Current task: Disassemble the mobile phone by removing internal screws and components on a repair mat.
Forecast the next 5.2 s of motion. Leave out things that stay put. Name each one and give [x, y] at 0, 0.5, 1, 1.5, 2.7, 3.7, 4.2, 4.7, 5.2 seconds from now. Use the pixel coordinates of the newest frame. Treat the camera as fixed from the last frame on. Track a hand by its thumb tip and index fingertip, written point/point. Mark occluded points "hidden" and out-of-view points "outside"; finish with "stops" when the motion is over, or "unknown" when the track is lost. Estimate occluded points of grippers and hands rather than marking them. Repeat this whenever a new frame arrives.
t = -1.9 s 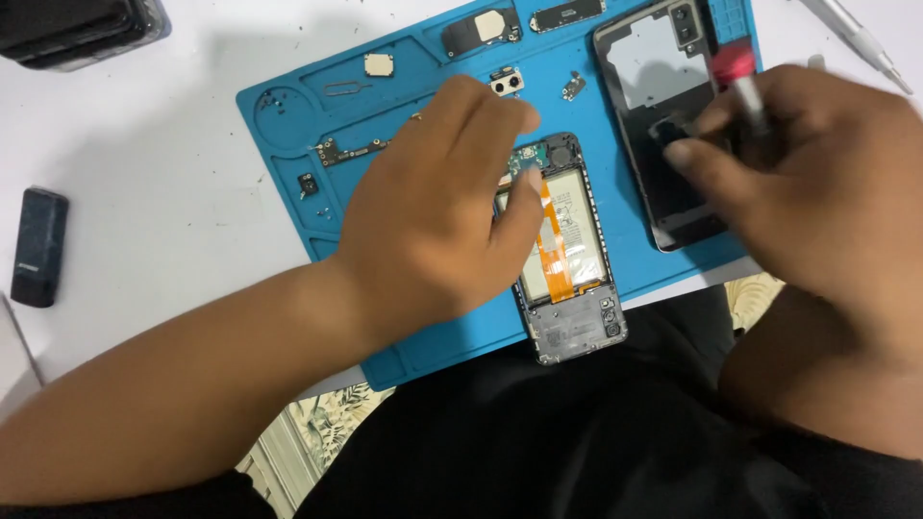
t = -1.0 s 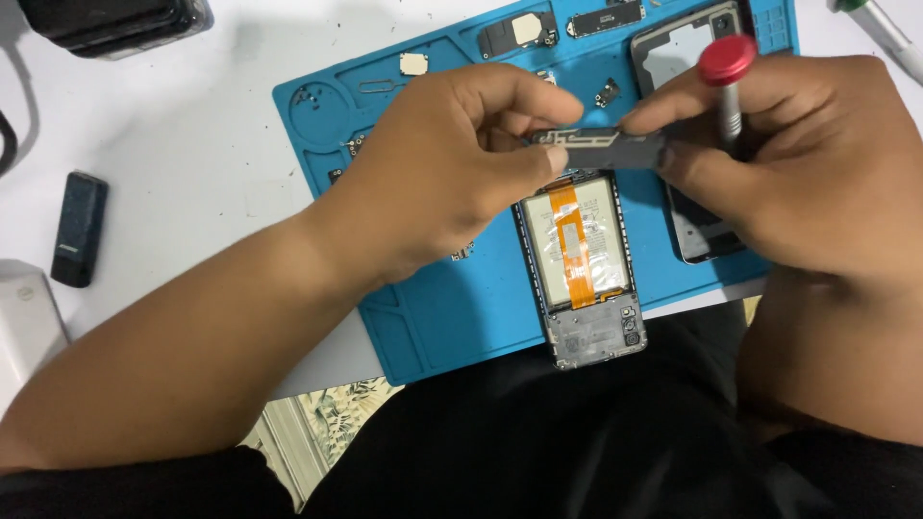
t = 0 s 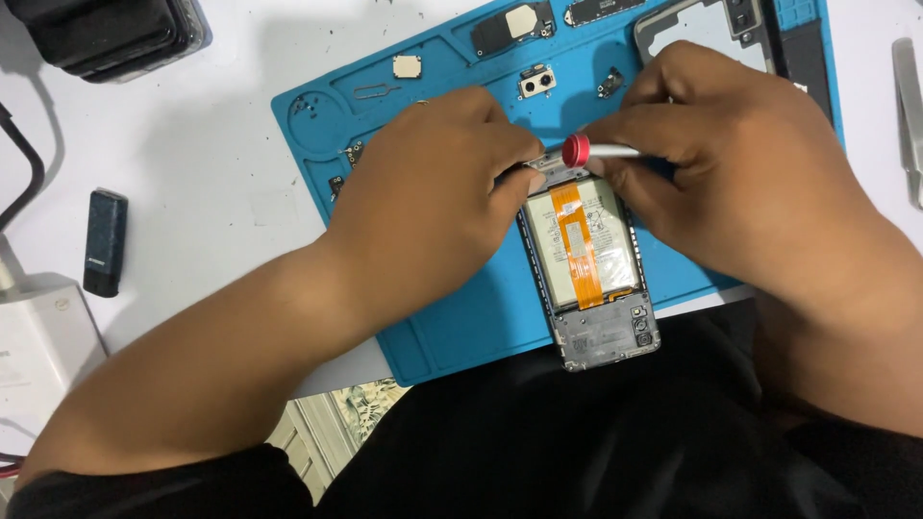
silver precision screwdriver with red cap: [623, 151] [603, 170] [773, 104] [748, 97] [602, 121] [611, 132] [836, 86] [739, 104] [728, 103]
dark plastic phone speaker cover: [564, 169] [554, 168] [582, 148] [601, 144] [575, 165] [565, 154] [586, 141] [585, 147] [576, 155]
left hand: [543, 175]/[535, 160] [536, 176]/[500, 197] [528, 179]/[558, 154] [532, 176]/[560, 145] [545, 173]/[545, 144] [546, 167]/[534, 168] [529, 170]/[573, 132] [540, 170]/[577, 137] [540, 170]/[577, 141]
right hand: [614, 161]/[587, 137] [617, 163]/[588, 155] [705, 96]/[712, 84] [709, 107]/[727, 84] [613, 141]/[608, 125] [619, 142]/[587, 127] [809, 57]/[767, 37] [670, 109]/outside [664, 110]/outside

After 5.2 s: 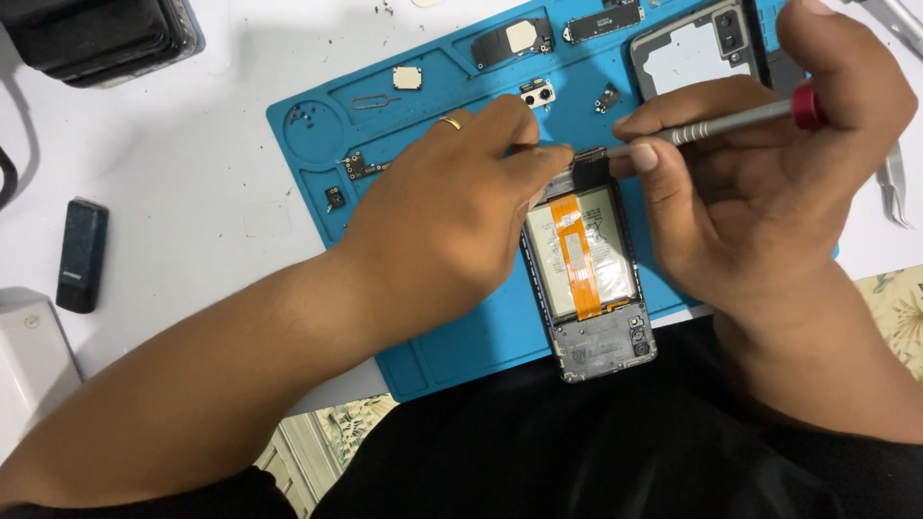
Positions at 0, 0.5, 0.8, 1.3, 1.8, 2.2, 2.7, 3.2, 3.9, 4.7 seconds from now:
silver precision screwdriver with red cap: [707, 130] [676, 168] [677, 173] [669, 157] [657, 150] [645, 144] [611, 161] [617, 151] [609, 159] [617, 147]
left hand: [530, 188]/[565, 161] [532, 185]/[566, 163] [533, 188]/[564, 156] [533, 192]/[564, 160] [531, 183]/[540, 187] [534, 187]/[551, 174] [530, 187]/[541, 187] [529, 185]/[554, 167] [530, 187]/[523, 201] [536, 188]/[541, 184]
right hand: [647, 133]/[804, 28] [608, 170]/[708, 120] [635, 170]/[730, 108] [601, 172]/[696, 98] [586, 166]/[683, 92] [622, 148]/[642, 85] [614, 165]/[606, 112] [581, 165]/[620, 100] [614, 167]/[597, 114] [578, 160]/[609, 99]

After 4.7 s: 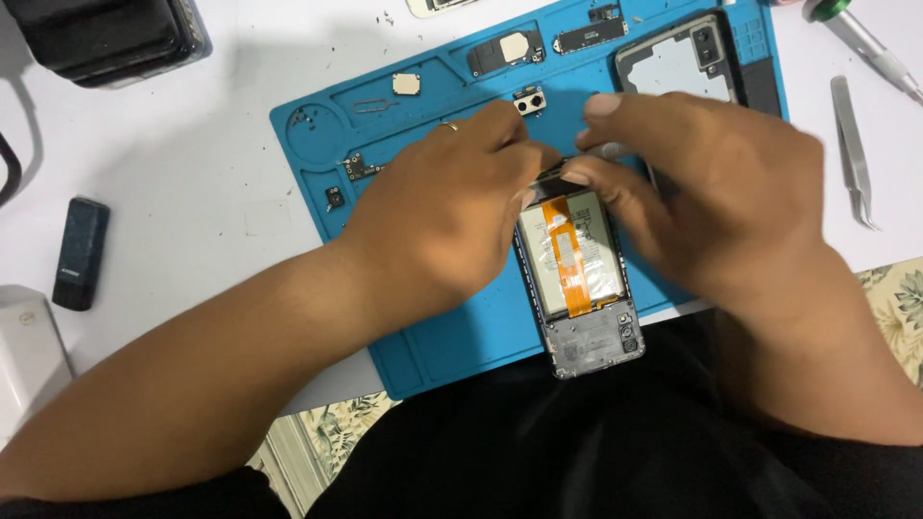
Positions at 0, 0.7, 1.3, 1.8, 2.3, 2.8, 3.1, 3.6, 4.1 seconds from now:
silver precision screwdriver with red cap: [609, 150] [779, 163] [755, 167] [732, 140] [547, 173] [539, 184] [566, 176] [670, 147] [661, 147]
left hand: [533, 189]/[537, 185] [539, 196]/[559, 179] [533, 190]/[561, 180] [525, 193]/[530, 174] [522, 195]/[499, 187] [516, 197]/[498, 190] [529, 189]/[510, 185] [532, 185]/[507, 214] [533, 188]/[509, 212]
right hand: [572, 162]/[601, 104] [754, 179]/[757, 155] [744, 178]/[753, 158] [734, 158]/[756, 128] [564, 170]/[564, 155] [563, 170]/[549, 154] [577, 175]/[558, 165] [622, 161]/[746, 61] [622, 152]/[712, 73]

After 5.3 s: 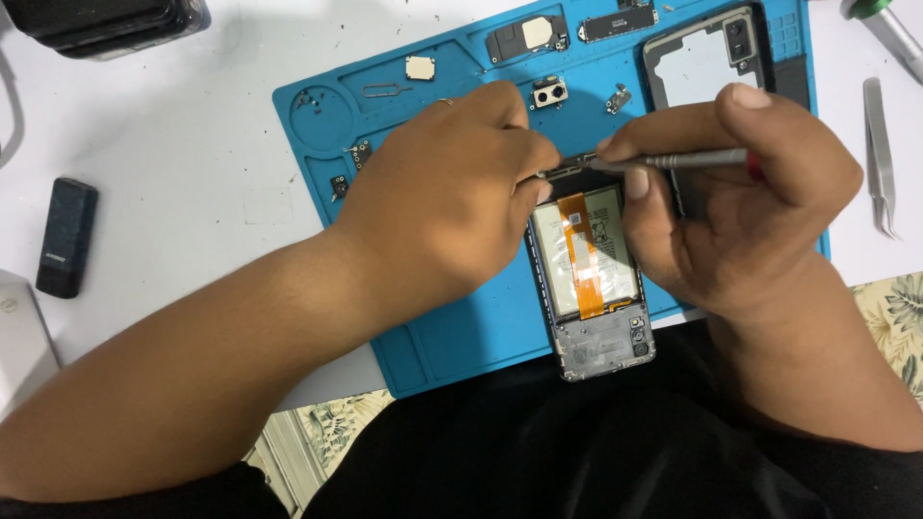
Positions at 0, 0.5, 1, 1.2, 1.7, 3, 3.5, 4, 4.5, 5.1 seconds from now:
silver precision screwdriver with red cap: [684, 160] [683, 159] [678, 154] [676, 155] [677, 149] [689, 142] [686, 147] [684, 152] stops
left hand: [542, 184]/[529, 198] [543, 184]/[529, 198] [553, 170]/[534, 191] [549, 170]/[520, 200] [549, 169]/[536, 190] [535, 170]/[541, 199] [536, 168]/[544, 196] [535, 177]/[549, 171] [538, 175]/[541, 178] [532, 176]/[533, 184]
right hand: [645, 163]/[733, 101] [637, 165]/[727, 100] [638, 161]/[729, 95] [636, 161]/[723, 94] [639, 156]/[734, 78] [660, 149]/[793, 47] [655, 156]/[762, 67] [649, 157]/[756, 80] [649, 162]/[757, 85] [649, 165]/[768, 80]

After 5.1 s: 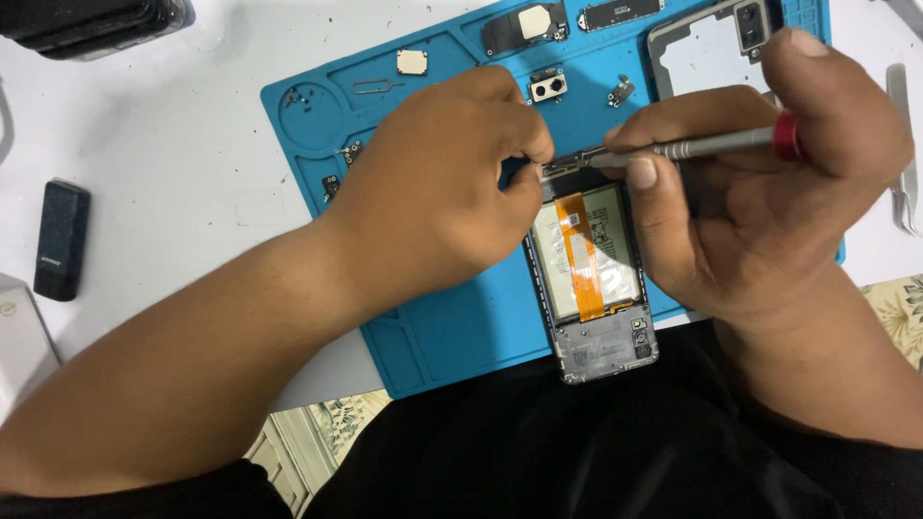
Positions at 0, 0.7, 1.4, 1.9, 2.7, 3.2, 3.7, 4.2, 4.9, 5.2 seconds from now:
silver precision screwdriver with red cap: [692, 147] [682, 153] [631, 160] [629, 163] [572, 162] [585, 163] [599, 164] [581, 164] outside outside
left hand: [532, 168]/[535, 177] [534, 170]/[533, 187] [533, 173]/[546, 174] [528, 175]/[540, 185] [527, 170]/[548, 179] [524, 171]/[547, 178] [526, 168]/[524, 188] [523, 165]/[551, 168] [529, 162]/[535, 189] [537, 172]/[537, 188]
right hand: [657, 156]/[789, 63] [640, 150]/[770, 72] [595, 174]/[636, 95] [594, 179]/[660, 92] [564, 181]/[589, 138] [602, 157]/[587, 156] [600, 176]/[615, 109] [554, 188]/[595, 129] [894, 138]/[856, 129] [881, 146]/[855, 131]

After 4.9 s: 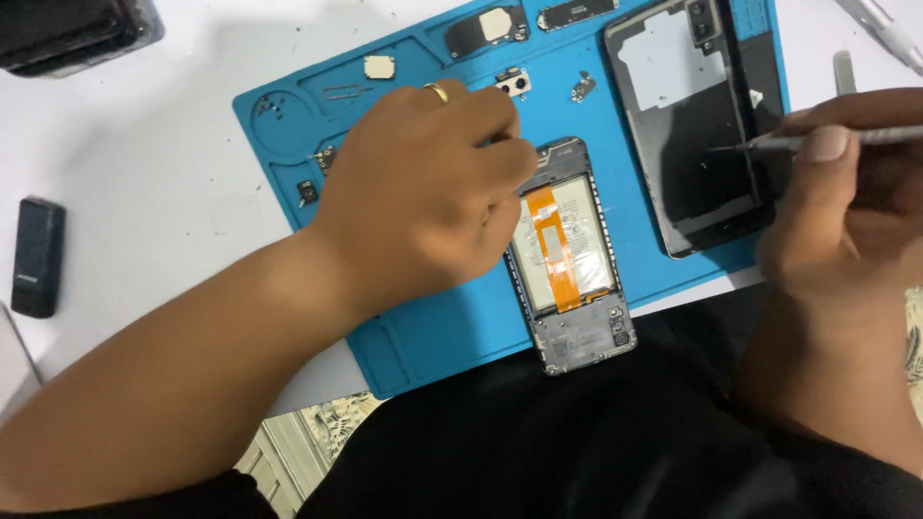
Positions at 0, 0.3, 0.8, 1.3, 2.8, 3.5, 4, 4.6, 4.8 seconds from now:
silver precision screwdriver with red cap: [858, 137] [862, 139] [857, 157] [747, 176] [764, 157] [718, 127] [720, 130] [666, 170] [662, 164]
tiny screw: hidden [703, 164] [696, 170] [568, 190] [591, 174] [578, 169] stops
left hand: [490, 163]/[496, 189] [498, 173]/[498, 188] [494, 171]/[499, 185] [565, 218]/[552, 173] [553, 184]/[551, 172] [527, 173]/[514, 195] [532, 177]/[531, 185] stops
right hand: [827, 124]/[796, 118] [815, 132]/[794, 120] [835, 142]/[803, 143] [714, 164]/[671, 180] [721, 145]/[683, 148] [681, 128]/[790, 58] [677, 131]/[796, 71] [623, 173]/[754, 100] [632, 171]/[708, 102]

